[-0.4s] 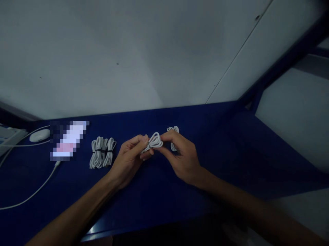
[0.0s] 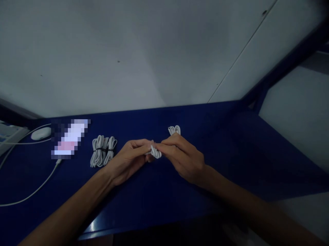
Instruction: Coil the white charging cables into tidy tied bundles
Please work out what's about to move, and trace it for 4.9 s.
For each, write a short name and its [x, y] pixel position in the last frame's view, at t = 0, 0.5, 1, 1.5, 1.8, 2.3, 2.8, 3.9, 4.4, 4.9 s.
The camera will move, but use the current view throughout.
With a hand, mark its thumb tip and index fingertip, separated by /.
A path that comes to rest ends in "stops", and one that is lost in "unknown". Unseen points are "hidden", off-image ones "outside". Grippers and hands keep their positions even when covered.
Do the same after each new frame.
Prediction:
coiled white charging cable: [154, 151] [155, 146] [156, 141] [153, 142] [152, 141] [154, 142] [152, 143] [155, 154] stops
black twist tie: hidden hidden hidden hidden hidden [157, 143] [155, 144] [157, 152] stops
left hand: [157, 145]/[155, 150] [154, 141]/[157, 143] [156, 149]/[162, 141] [154, 145]/[160, 140] [155, 146]/[158, 139] [157, 144]/[159, 139] [155, 143]/[157, 137] [159, 156]/[155, 150] [159, 152]/[156, 148] [159, 152]/[158, 148]
right hand: [161, 155]/[150, 146] [160, 148]/[150, 141] [160, 146]/[157, 141] [164, 143]/[157, 138] [161, 144]/[159, 141] [162, 146]/[159, 148] [158, 147]/[158, 147] [161, 148]/[160, 153] [162, 150]/[160, 149] [163, 150]/[160, 152]

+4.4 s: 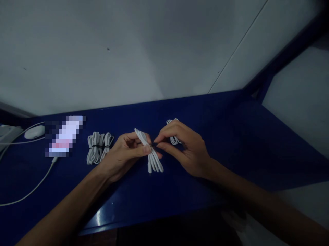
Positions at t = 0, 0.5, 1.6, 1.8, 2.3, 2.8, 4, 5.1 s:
coiled white charging cable: [150, 150] [151, 150] [150, 150] [150, 150] [151, 150] [151, 150] [152, 147] [152, 143]
left hand: [155, 148]/[152, 143] [155, 147]/[154, 143] [151, 144]/[154, 141] [151, 144]/[154, 141] [153, 146]/[155, 143] [153, 146]/[155, 143] [155, 142]/[156, 138] [158, 146]/[157, 136]

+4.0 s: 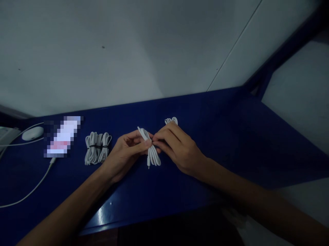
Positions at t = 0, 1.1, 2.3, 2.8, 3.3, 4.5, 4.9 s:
coiled white charging cable: [150, 146] [150, 142] [144, 143] [142, 142] [144, 142] [144, 146] [145, 145]
left hand: [153, 141]/[154, 137] [156, 145]/[155, 135] [155, 149]/[150, 136] stops

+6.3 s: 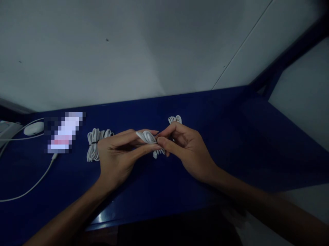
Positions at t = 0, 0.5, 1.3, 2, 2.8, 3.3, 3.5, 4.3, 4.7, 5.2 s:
coiled white charging cable: [151, 141] [151, 142] [152, 136] [149, 134] [150, 134] [150, 135] [150, 135] [152, 134] [153, 143] [151, 146]
left hand: [158, 146]/[156, 136] [157, 147]/[156, 135] [157, 142]/[153, 126] [154, 136]/[150, 130] [155, 136]/[150, 131] [155, 136]/[150, 132] [154, 136]/[150, 132] [152, 132]/[152, 125] [155, 135]/[155, 130] [157, 134]/[154, 133]
right hand: [157, 141]/[160, 142] [156, 141]/[164, 143] [156, 140]/[153, 136] [163, 140]/[157, 141] [161, 138]/[159, 137] [163, 138]/[160, 141] [164, 137]/[159, 143] [164, 137]/[162, 137] [162, 140]/[158, 139] [161, 145]/[158, 146]

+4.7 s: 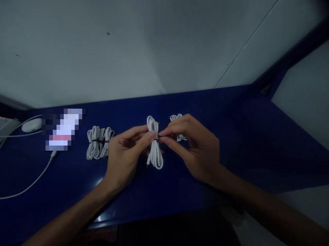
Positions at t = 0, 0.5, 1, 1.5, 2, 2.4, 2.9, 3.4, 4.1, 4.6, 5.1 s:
black twist tie: [157, 137] [157, 142] [157, 144] [157, 145] [155, 143] [155, 141] [157, 138] [160, 135] [160, 137] [160, 140] [160, 140]
left hand: [156, 133]/[156, 128] [159, 132]/[155, 131] [161, 137]/[157, 134] [161, 137]/[155, 134] [155, 136]/[151, 139] [156, 134]/[151, 138] [156, 131]/[163, 136] [160, 134]/[165, 130] [161, 137]/[163, 131] [163, 139]/[165, 133] [162, 141]/[166, 134]
right hand: [163, 139]/[160, 137] [163, 143]/[160, 144] [162, 147]/[161, 146] [161, 146]/[162, 147] [160, 143]/[160, 147] [156, 143]/[159, 143] [163, 135]/[161, 131] [164, 136]/[161, 134] [163, 139]/[162, 138] [161, 145]/[162, 140] [161, 145]/[162, 141]

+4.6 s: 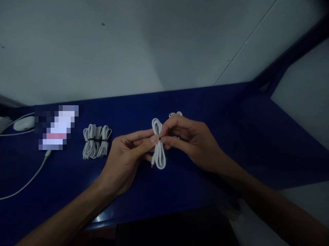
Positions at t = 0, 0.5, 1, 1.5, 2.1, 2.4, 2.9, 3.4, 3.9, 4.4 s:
coiled white charging cable: [158, 143] [159, 144] [159, 141] [162, 143] [159, 136] [155, 127] [153, 130] [154, 131] [154, 131] [155, 126]
black twist tie: [159, 139] [159, 139] [160, 137] [163, 140] [159, 134] [157, 127] [155, 130] [155, 131] [155, 131] [157, 125]
left hand: [162, 138]/[164, 132] [162, 140]/[165, 133] [161, 136]/[167, 131] [161, 136]/[170, 134] [162, 135]/[167, 131] [160, 135]/[156, 124] [159, 135]/[159, 126] [160, 135]/[160, 128] [160, 134]/[158, 129] [157, 132]/[155, 120]
right hand: [160, 144]/[161, 139] [160, 144]/[161, 140] [164, 138]/[163, 133] [163, 124]/[156, 124] [165, 123]/[164, 125] [168, 123]/[168, 118] [166, 131]/[163, 124] [167, 131]/[164, 124] [166, 131]/[164, 124] [169, 127]/[166, 121]

